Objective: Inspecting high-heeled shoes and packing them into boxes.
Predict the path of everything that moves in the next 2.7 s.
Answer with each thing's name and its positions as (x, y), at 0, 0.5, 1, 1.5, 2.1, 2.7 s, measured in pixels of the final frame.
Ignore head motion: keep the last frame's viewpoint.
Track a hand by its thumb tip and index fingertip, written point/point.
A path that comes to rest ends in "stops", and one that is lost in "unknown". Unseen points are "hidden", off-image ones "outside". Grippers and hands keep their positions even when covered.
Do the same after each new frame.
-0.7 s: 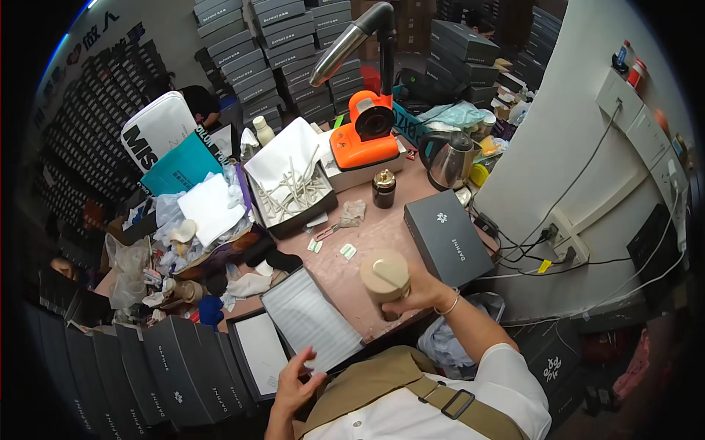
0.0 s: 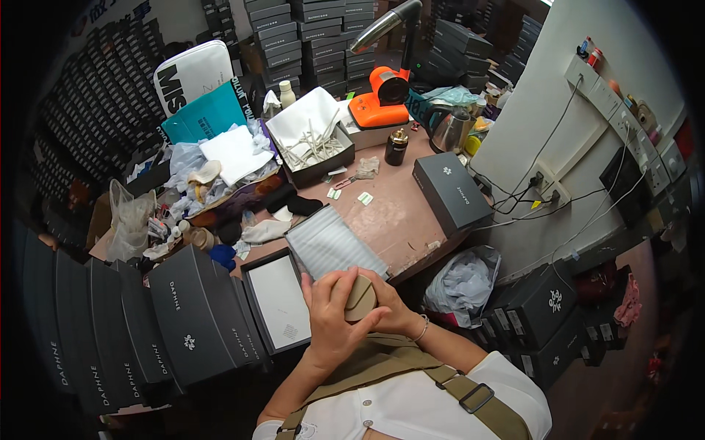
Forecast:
champagne metal thermos body: (368, 301) (384, 299) (408, 299) (416, 292) (427, 275) (569, 260)
beige thermos lid: (356, 297) (366, 293) (394, 291) (406, 287) (326, 271) (318, 288)
left hand: (381, 317)/(354, 272) (389, 321)/(364, 264) (402, 325)/(391, 260) (408, 331)/(399, 255) (336, 282)/(309, 238) (325, 294)/(305, 262)
right hand: (353, 324)/(350, 271) (377, 329)/(362, 287) (401, 329)/(384, 283) (406, 324)/(390, 280) (416, 311)/(419, 247) (549, 341)/(599, 313)

